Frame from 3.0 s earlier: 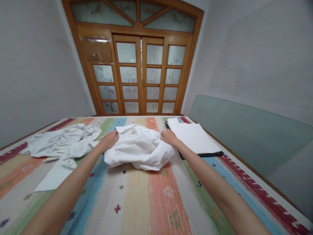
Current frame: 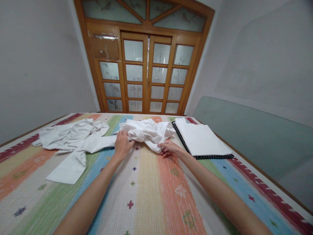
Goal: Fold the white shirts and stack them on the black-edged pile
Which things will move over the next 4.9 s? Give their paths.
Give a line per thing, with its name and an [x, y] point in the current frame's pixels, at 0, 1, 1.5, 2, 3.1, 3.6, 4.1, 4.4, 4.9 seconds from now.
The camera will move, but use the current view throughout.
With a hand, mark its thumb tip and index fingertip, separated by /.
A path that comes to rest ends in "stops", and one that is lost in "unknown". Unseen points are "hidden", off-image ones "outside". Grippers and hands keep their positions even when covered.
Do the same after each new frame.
white long-sleeved collared shirt: [146, 134] [142, 137] [149, 162] [143, 171] [141, 174] [144, 171] [146, 172] [146, 174] [144, 174]
left hand: [133, 140]/[129, 135] [112, 118]/[112, 122] [127, 142]/[122, 147] [145, 148]/[144, 148] [124, 130]/[124, 131] [124, 137]/[127, 133] [138, 149]/[135, 141] [138, 145]/[136, 145] [122, 142]/[118, 139]
right hand: [157, 146]/[160, 147] [185, 111]/[186, 115] [172, 130]/[172, 129] [154, 199]/[155, 194] [144, 141]/[145, 138] [152, 130]/[148, 135] [150, 129]/[151, 135] [149, 134]/[151, 137] [147, 135]/[150, 138]

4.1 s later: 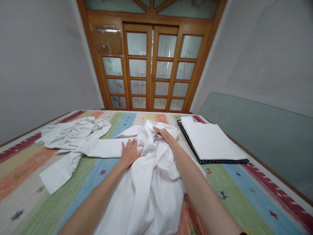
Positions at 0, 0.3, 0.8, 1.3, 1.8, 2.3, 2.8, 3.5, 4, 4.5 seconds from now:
white long-sleeved collared shirt: [148, 175] [149, 177] [146, 177] [143, 175] [141, 173] [143, 173] [140, 173] [143, 170] stops
left hand: [140, 149]/[138, 140] [141, 146]/[138, 145] [123, 142]/[120, 139] [104, 136]/[102, 139] [97, 136]/[94, 134] [119, 132]/[119, 134] [120, 133]/[120, 135] [121, 134]/[120, 133] [126, 134]/[122, 131] [127, 135]/[123, 130]
right hand: [154, 128]/[154, 134] [152, 134]/[155, 137] [150, 134]/[154, 138] [149, 135]/[152, 135] [150, 136]/[150, 134] [151, 137]/[150, 135] [143, 131]/[142, 133] [154, 125]/[155, 125] [152, 127]/[153, 126] [172, 124]/[170, 121]

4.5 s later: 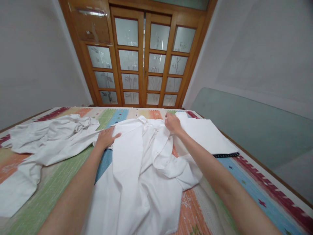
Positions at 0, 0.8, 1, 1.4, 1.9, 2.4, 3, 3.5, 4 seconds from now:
white long-sleeved collared shirt: [140, 171] [138, 170] [138, 167] [146, 166] [146, 165] [147, 165] stops
left hand: [119, 134]/[114, 128] [116, 129]/[112, 127] [114, 118]/[115, 119] [149, 127]/[147, 131] [140, 124]/[140, 127] [138, 123]/[138, 125] [137, 123]/[137, 126] [144, 130]/[142, 131] [143, 130]/[143, 125]
right hand: [167, 121]/[165, 118] [149, 137]/[149, 130] [150, 137]/[149, 126] [152, 137]/[147, 132] [156, 129]/[160, 129] [160, 126]/[162, 120] [188, 107]/[184, 109] [179, 135]/[182, 137] [164, 129]/[166, 128]

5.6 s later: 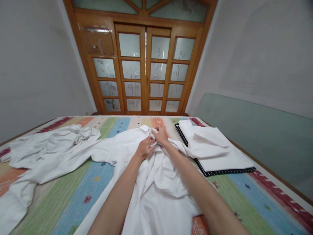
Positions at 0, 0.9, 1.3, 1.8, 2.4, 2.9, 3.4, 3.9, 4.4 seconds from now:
left hand: [156, 146]/[158, 144] [147, 140]/[143, 137] [134, 134]/[135, 137] [139, 137]/[140, 138] [156, 136]/[155, 143] [156, 138]/[154, 142] [162, 137]/[161, 139] [165, 142]/[166, 145] [151, 133]/[156, 126]
right hand: [153, 132]/[154, 130] [157, 130]/[159, 133] [161, 131]/[163, 131] [161, 132]/[163, 132] [156, 137]/[158, 135] [157, 137]/[158, 135] [157, 131]/[155, 132] [161, 136]/[157, 131] [160, 131]/[154, 131]

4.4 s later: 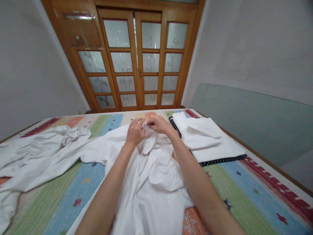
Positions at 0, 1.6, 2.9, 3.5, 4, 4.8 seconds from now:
right hand: [151, 126]/[146, 127] [159, 124]/[151, 126] [155, 125]/[150, 126] [155, 122]/[151, 123] [155, 122]/[150, 123] [157, 120]/[151, 121]

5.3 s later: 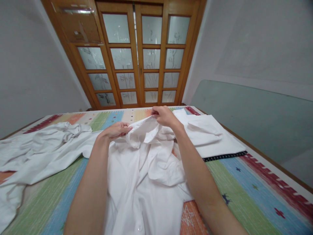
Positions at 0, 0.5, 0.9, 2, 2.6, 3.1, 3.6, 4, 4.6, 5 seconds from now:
white long-sleeved collared shirt: [144, 171] [144, 170] [145, 170] [144, 172] [145, 171] [145, 171] [145, 167] [146, 164] [145, 168] [143, 173]
left hand: [135, 130]/[130, 132] [142, 126]/[139, 125] [137, 123]/[138, 125] [129, 123]/[125, 123] [132, 123]/[129, 114] [135, 134]/[134, 130] [136, 133]/[135, 129] [137, 129]/[135, 124] [136, 134]/[134, 132] [139, 146]/[138, 140]
right hand: [156, 116]/[151, 117] [156, 116]/[151, 117] [155, 117]/[152, 117] [156, 121]/[154, 122] [151, 120]/[150, 115] [146, 133]/[147, 127] unknown

